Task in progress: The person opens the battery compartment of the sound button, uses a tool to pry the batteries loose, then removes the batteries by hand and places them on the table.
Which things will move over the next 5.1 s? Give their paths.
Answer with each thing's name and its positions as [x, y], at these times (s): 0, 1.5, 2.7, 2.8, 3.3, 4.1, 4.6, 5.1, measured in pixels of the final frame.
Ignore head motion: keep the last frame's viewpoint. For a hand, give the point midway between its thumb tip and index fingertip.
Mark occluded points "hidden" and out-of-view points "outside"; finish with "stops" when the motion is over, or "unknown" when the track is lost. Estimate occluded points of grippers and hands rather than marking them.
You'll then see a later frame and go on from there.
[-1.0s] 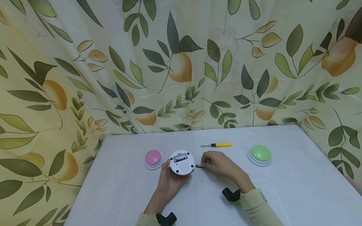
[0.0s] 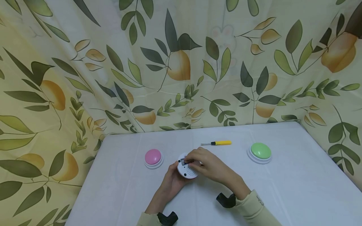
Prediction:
blue sound button: [186, 167] [179, 160] [181, 161] [181, 161] [182, 160] [191, 149] [194, 151] [195, 151]
black and copper battery: [187, 162] [199, 171] [202, 175] stops
left hand: [190, 159] [178, 153] [180, 153] [180, 153] [181, 153] [198, 148] [203, 149] [204, 150]
right hand: [193, 164] [206, 172] [207, 166] [207, 166] [208, 167] [206, 147] [207, 150] [209, 152]

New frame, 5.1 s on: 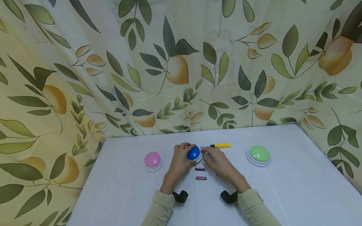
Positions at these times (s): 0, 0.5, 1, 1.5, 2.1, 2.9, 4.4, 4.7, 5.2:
pink sound button: [153, 161] [153, 161] [153, 161] [154, 160] [154, 162] [156, 161] [166, 164] [168, 165] [170, 166]
left hand: [203, 153] [205, 154] [184, 152] [163, 158] [162, 160] [166, 159] [170, 158] [174, 161] [178, 164]
right hand: [208, 155] [210, 155] [207, 154] [186, 159] [171, 169] [173, 173] [177, 163] [179, 162] [182, 165]

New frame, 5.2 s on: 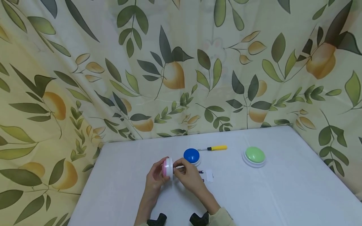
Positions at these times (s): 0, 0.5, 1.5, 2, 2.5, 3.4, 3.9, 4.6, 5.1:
pink sound button: [167, 168] [169, 169] [168, 168] [168, 169] [166, 168] [164, 166] [159, 164] stops
white battery cover: hidden hidden hidden hidden [174, 168] [173, 167] [171, 172] [170, 176] [169, 178]
left hand: [175, 166] [176, 167] [175, 166] [175, 166] [174, 165] [171, 164] [164, 161] [161, 160] [161, 160]

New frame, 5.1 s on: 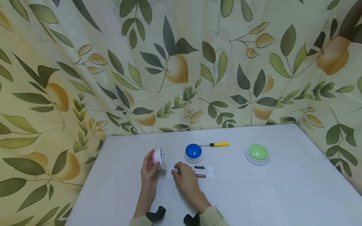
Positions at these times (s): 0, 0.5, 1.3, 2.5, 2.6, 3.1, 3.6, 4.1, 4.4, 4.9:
pink sound button: [159, 159] [159, 159] [159, 160] [164, 162] [166, 162] [176, 161] [171, 160] stops
yellow-handled screwdriver: [216, 144] [216, 144] [216, 144] [215, 145] [215, 146] [214, 140] [195, 143] [188, 142] stops
purple battery: hidden [159, 155] [156, 156] [162, 157] [163, 156] [174, 155] [169, 153] stops
left hand: [163, 155] [162, 154] [159, 155] [163, 155] [165, 154] [176, 152] [172, 150] stops
right hand: [179, 169] [181, 162] [206, 139] [219, 147] [220, 148] [216, 142] [200, 150] [195, 151] stops

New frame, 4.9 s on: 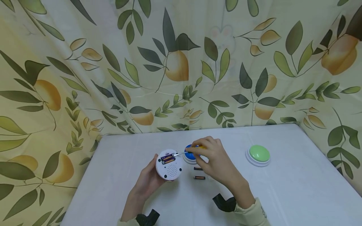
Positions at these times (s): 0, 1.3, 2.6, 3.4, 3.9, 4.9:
pink sound button: [169, 164] [166, 162] [162, 155] [150, 151] stops
yellow-handled screwdriver: [191, 151] [191, 150] [182, 161] [170, 166] [171, 167] [182, 160]
purple battery: [167, 158] [163, 155] [159, 155] [145, 152] stops
left hand: [170, 152] [167, 152] [164, 155] [153, 149] stops
right hand: [197, 153] [196, 150] [189, 163] [174, 168] [173, 168] [185, 161]

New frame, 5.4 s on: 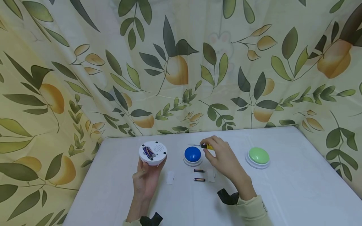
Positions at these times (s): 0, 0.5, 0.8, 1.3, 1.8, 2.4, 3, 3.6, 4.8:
pink sound button: [153, 153] [154, 153] [155, 153] [156, 154] [157, 154] [163, 158] [170, 165] [175, 170] [176, 171]
yellow-handled screwdriver: [206, 146] [217, 145] [219, 148] [221, 152] [221, 152] [226, 154] stops
purple battery: [148, 153] [149, 152] [150, 152] [150, 151] [151, 151] [159, 151] [167, 157] [173, 161] [175, 162]
left hand: [154, 150] [156, 150] [156, 150] [156, 150] [156, 150] [161, 151] [170, 154] [177, 158] [179, 158]
right hand: [208, 148] [220, 145] [223, 148] [226, 152] [225, 150] [201, 146] [190, 153] [185, 160] [187, 161]

